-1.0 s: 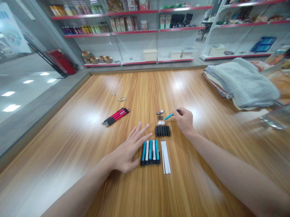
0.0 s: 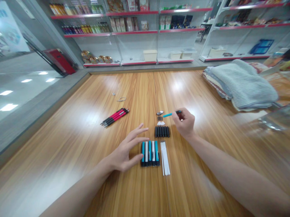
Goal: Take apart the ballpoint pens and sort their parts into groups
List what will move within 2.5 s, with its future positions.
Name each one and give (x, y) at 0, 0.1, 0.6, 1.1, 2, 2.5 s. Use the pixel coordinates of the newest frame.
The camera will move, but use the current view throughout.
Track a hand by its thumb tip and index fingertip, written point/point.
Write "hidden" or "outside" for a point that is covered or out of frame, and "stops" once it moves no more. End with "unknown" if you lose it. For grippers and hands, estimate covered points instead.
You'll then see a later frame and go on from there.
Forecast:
blue pen barrel: (171, 114) (163, 123) (144, 139) (132, 144) (135, 153) (137, 157)
left hand: (142, 155)/(149, 140) (138, 144)/(142, 132) (141, 137)/(142, 134) (134, 140)/(136, 140) (133, 142)/(132, 143) (139, 144)/(137, 147)
right hand: (173, 114)/(174, 115) (164, 127)/(164, 124) (153, 147)/(145, 147) (167, 123)/(167, 114) (167, 121)/(165, 118) (167, 121)/(165, 120)

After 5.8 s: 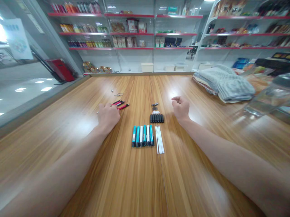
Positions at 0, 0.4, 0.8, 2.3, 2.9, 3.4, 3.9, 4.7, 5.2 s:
red ballpoint pen: (119, 108) (146, 114) (145, 112) (149, 114) (149, 115) (149, 115) (148, 115) (154, 112) (169, 101)
left hand: (119, 110)/(117, 110) (141, 116)/(143, 115) (142, 117)/(144, 109) (137, 114)/(131, 124) (137, 115)/(132, 124) (137, 115)/(131, 125) (137, 116)/(132, 125) (134, 111)/(136, 118) (141, 106)/(143, 105)
right hand: (174, 102)/(172, 100) (152, 118)/(150, 112) (152, 118)/(150, 115) (153, 115)/(153, 116) (151, 116)/(150, 117) (151, 117)/(149, 116) (151, 117)/(148, 116) (153, 114)/(151, 113) (166, 100)/(164, 102)

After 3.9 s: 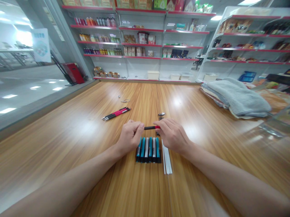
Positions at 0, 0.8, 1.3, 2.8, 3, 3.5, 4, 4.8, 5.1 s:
red ballpoint pen: (157, 127) (163, 124) (178, 113) (173, 110) (172, 111) (172, 110) (171, 110) (163, 114) (158, 115)
silver pen tip: hidden hidden (148, 114) (156, 113) (157, 113) (157, 114) (157, 113) (159, 114) hidden
left hand: (144, 126)/(137, 136) (141, 121)/(142, 128) (147, 114)/(149, 114) (156, 113)/(156, 114) (156, 113)/(156, 114) (156, 113)/(157, 114) (157, 113)/(157, 114) (143, 112)/(143, 112) (151, 122)/(151, 114)
right hand: (158, 129)/(156, 127) (161, 126)/(159, 124) (174, 111)/(172, 112) (171, 108)/(169, 113) stops

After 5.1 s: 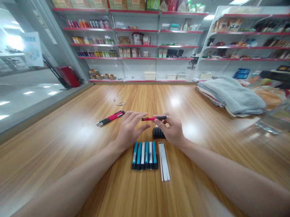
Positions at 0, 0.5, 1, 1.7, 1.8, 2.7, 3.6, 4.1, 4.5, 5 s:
red ballpoint pen: (153, 119) (148, 123) (147, 125) (148, 127) (148, 127) (148, 125) stops
left hand: (147, 126)/(146, 117) (146, 125)/(147, 123) (145, 127)/(147, 127) (147, 128)/(146, 129) (146, 128)/(146, 130) (149, 128)/(146, 127) stops
right hand: (157, 121)/(154, 118) (154, 124)/(156, 127) (154, 125)/(156, 128) (152, 127)/(156, 131) (152, 127)/(156, 131) (153, 125)/(155, 126) (153, 124)/(153, 124) (153, 124)/(153, 125) (153, 125)/(153, 126) (154, 125)/(154, 124)

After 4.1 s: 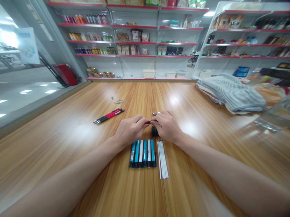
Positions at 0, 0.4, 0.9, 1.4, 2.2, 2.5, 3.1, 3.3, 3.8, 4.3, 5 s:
black pen grip: hidden hidden (155, 121) (155, 119) (163, 113) (169, 121) (168, 131) stops
small metal spring: hidden hidden hidden (148, 121) (147, 121) (147, 122) (146, 122) (146, 122) (149, 122) (153, 120) (161, 118)
left hand: (147, 125)/(146, 123) (147, 125)/(146, 123) (145, 124)/(145, 123) (143, 123)/(140, 126) (145, 124)/(137, 128) (144, 124)/(136, 128) (144, 124)/(136, 129) (144, 124)/(137, 128) (143, 124)/(138, 129) (144, 125)/(141, 128) (142, 124)/(139, 127)
right hand: (152, 122)/(153, 123) (152, 123)/(152, 124) (153, 122)/(153, 121) (156, 120)/(154, 120) (164, 111)/(163, 112) (169, 119)/(170, 119) (170, 129)/(168, 124) (171, 128)/(169, 122) (166, 118)/(168, 116) (157, 119)/(157, 120) (165, 117)/(163, 117)

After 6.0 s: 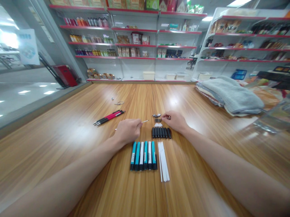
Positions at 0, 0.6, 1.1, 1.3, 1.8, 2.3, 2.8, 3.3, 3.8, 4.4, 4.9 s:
white ink refill: (144, 122) (144, 122) (144, 121) (144, 122) (143, 122) (144, 122) (144, 122) (145, 120) (149, 122) (152, 115) (180, 164)
right hand: (163, 118)/(162, 119) (163, 119)/(162, 119) (162, 119)/(162, 119) (162, 119)/(162, 119) (172, 130)/(176, 131) (172, 135)/(175, 136) (172, 134)/(173, 136) (171, 130)/(174, 132) (152, 125)/(149, 124) (160, 106)/(161, 113) (171, 150)/(179, 150)

